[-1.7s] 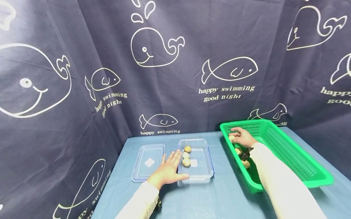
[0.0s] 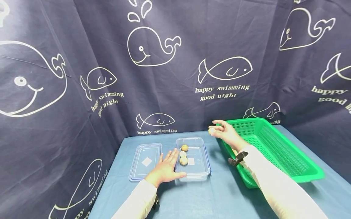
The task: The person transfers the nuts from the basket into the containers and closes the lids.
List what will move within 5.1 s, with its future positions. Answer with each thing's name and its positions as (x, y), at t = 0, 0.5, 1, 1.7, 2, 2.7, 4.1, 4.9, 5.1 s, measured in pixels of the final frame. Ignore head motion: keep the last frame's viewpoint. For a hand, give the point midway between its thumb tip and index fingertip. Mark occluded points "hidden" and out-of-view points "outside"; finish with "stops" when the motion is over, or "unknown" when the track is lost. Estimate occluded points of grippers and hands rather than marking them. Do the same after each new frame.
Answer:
light brown walnut: (212, 131) (205, 134) (197, 137) (189, 143) (189, 145) (187, 147) (187, 151) stops
right hand: (215, 128) (207, 131) (200, 133) (193, 142) (192, 142) (190, 145) (191, 147) (213, 122) (224, 119)

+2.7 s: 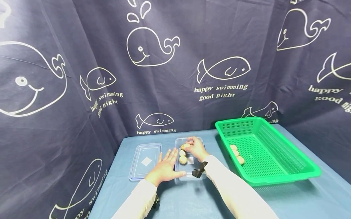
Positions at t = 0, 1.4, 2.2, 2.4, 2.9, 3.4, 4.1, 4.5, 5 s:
right hand: (190, 145) (191, 146) (212, 121) (223, 118) (238, 126) (238, 137) (235, 143) (235, 145) (236, 139)

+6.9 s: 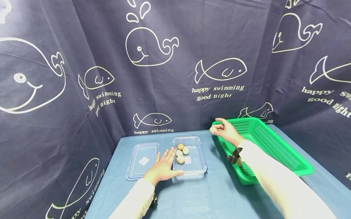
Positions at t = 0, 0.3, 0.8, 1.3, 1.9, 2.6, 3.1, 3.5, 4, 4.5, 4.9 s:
light brown walnut: (213, 130) (209, 131) (200, 133) (193, 138) (188, 143) (185, 146) (183, 150) (184, 151) (186, 158) stops
right hand: (217, 125) (213, 127) (204, 129) (197, 133) (193, 139) (189, 143) (187, 147) (187, 148) (189, 140) (207, 124) (222, 126)

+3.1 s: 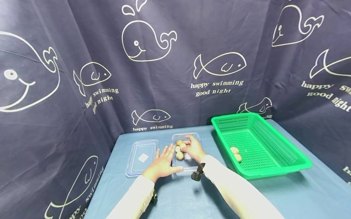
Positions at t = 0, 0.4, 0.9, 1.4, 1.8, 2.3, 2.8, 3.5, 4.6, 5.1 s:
light brown walnut: (183, 147) (183, 148) (185, 155) stops
light brown walnut: (234, 150) (234, 150) (234, 150) (234, 150) (234, 150) (234, 150) (234, 150) (234, 150) (234, 141) (231, 133)
right hand: (187, 144) (186, 144) (189, 136) (206, 121) (221, 122) (232, 132) (236, 138) (236, 143) (239, 133) (237, 124)

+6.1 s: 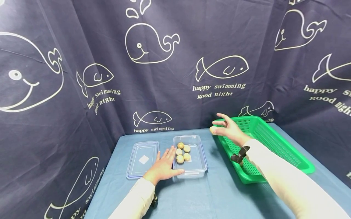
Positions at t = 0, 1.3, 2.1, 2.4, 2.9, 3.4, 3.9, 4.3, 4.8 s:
light brown walnut: (213, 130) (193, 138) (194, 155) stops
right hand: (219, 122) (198, 131) (198, 131) (208, 125) (230, 127) (241, 137) (242, 146) (240, 150) (239, 152)

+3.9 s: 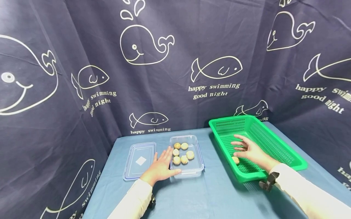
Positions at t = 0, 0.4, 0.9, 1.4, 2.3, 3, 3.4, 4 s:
light brown walnut: (235, 160) (235, 160) (236, 157) (236, 159) (231, 144) (214, 137) (202, 135) (191, 139)
right hand: (237, 145) (235, 148) (234, 150) (235, 154) (236, 135) (220, 128) (208, 126) (197, 131)

